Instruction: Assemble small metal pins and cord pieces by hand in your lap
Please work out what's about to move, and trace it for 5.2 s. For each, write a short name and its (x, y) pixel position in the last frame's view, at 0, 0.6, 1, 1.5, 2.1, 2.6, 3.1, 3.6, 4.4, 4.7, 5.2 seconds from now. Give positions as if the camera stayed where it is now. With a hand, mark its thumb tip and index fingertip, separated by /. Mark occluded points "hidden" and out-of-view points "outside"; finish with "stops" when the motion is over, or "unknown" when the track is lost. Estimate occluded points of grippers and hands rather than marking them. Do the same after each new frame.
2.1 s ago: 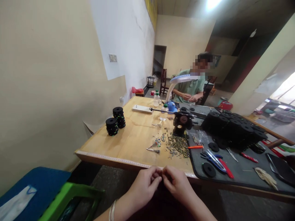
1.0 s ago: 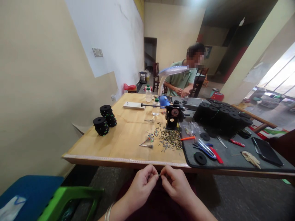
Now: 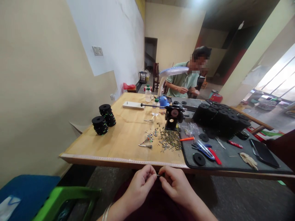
right hand: (163, 178)/(161, 179) (165, 179)/(163, 183) (165, 178)/(163, 182) (168, 176)/(164, 173) (163, 175)/(155, 168) (168, 175)/(165, 179) (174, 181)/(168, 178) (175, 178)/(172, 179) (174, 168)/(171, 169) (165, 179)/(163, 181) (170, 180)/(166, 183)

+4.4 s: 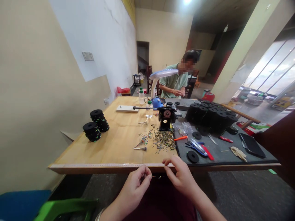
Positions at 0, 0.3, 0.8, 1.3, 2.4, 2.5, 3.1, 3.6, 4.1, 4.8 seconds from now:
left hand: (152, 174)/(150, 182) (152, 175)/(151, 182) (154, 176)/(151, 183) (153, 176)/(152, 182) (155, 178)/(154, 184) (155, 178)/(153, 184) (155, 177)/(154, 184) (154, 177)/(154, 177) (155, 182)/(155, 179) (156, 179)/(154, 182)
right hand: (167, 168)/(165, 169) (159, 179)/(157, 181) (164, 179)/(160, 183) (161, 182)/(158, 181) (160, 181)/(158, 181) (159, 180)/(158, 182) (161, 180)/(160, 182) (160, 180)/(158, 182) (158, 180)/(157, 184) (159, 180)/(158, 185)

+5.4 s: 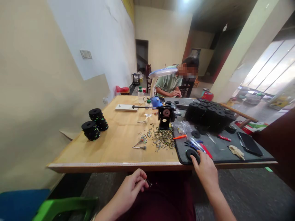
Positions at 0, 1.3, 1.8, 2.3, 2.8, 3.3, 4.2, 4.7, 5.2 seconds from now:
black foam spool: (193, 156) (175, 168) (163, 155) (156, 179) (164, 178) (157, 168) (161, 183) (160, 175) (161, 171)
thin line with green beads and metal fittings: (150, 184) (166, 162) (160, 165) (162, 171) (164, 186) (159, 175) (158, 178) hidden hidden
left hand: (145, 182)/(146, 181) (163, 176)/(163, 164) (160, 154)/(159, 147) (157, 174)/(159, 174) (158, 187)/(161, 164) (155, 173)/(155, 156) (156, 184)/(162, 169) (160, 177)/(158, 171) (158, 172)/(154, 166)
right hand: (192, 154)/(195, 151) (175, 164)/(174, 162) (163, 169)/(161, 175) (168, 170)/(165, 172) (169, 170)/(163, 174) (163, 175)/(158, 178) (167, 169)/(165, 171) (163, 176)/(161, 175) (162, 175)/(161, 172)

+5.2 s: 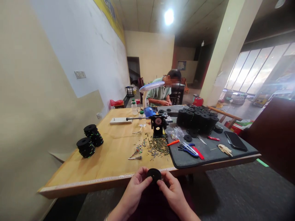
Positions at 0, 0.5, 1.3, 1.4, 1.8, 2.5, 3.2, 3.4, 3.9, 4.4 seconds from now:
black foam spool: (154, 176) (155, 176) (158, 181) (158, 182) (155, 186) (157, 183) (160, 183) (159, 184) (159, 186) (161, 186)
left hand: (152, 177)/(149, 173) (156, 181)/(155, 174) (160, 182)/(158, 178) (161, 183)/(158, 180) (155, 183)/(156, 181) (152, 185)/(154, 165) (159, 183)/(157, 173) (160, 185)/(159, 173) (158, 189)/(158, 171) (160, 188)/(159, 177)
right hand: (157, 181)/(156, 178) (157, 180)/(155, 180) (161, 185)/(158, 185) (162, 185)/(158, 187) (164, 182)/(165, 186) (163, 177)/(162, 181) (164, 176)/(162, 180) (164, 176)/(161, 180) (164, 176)/(165, 182) (165, 176)/(166, 182)

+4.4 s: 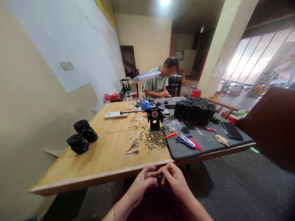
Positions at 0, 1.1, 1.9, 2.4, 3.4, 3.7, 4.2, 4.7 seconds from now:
black foam spool: (159, 179) (156, 183) (156, 186) (155, 185) (153, 183) (144, 182) (134, 183) (132, 184)
thin line with green beads and metal fittings: (160, 176) (158, 180) hidden hidden (155, 181) (146, 178) hidden hidden
left hand: (157, 181)/(156, 169) (158, 182)/(158, 175) (158, 183)/(158, 176) (159, 181)/(158, 176) (153, 180)/(150, 177) (144, 179)/(142, 177) (134, 180)/(132, 178) (132, 181)/(130, 178)
right hand: (162, 169)/(164, 175) (158, 174)/(159, 179) (158, 174)/(159, 180) (158, 174)/(158, 180) (165, 162)/(165, 165) (159, 157)/(158, 160) (145, 145)/(144, 145) (141, 143)/(139, 143)

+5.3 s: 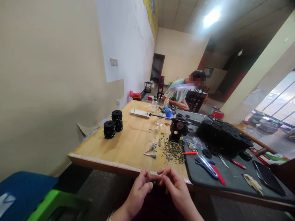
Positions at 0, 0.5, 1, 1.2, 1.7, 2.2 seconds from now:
left hand: (153, 183)/(150, 182) (156, 185)/(151, 184) stops
right hand: (163, 173)/(162, 178) (160, 181)/(158, 185) (159, 183)/(158, 188) (159, 184)/(158, 189) (163, 180)/(160, 178) (160, 181)/(160, 185)

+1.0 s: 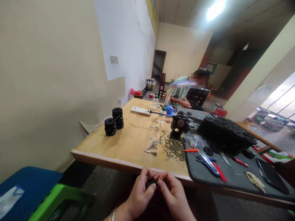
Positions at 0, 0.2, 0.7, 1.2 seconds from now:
right hand: (159, 180)/(158, 184) (159, 180)/(158, 185) (163, 176)/(160, 175) (160, 178)/(160, 182)

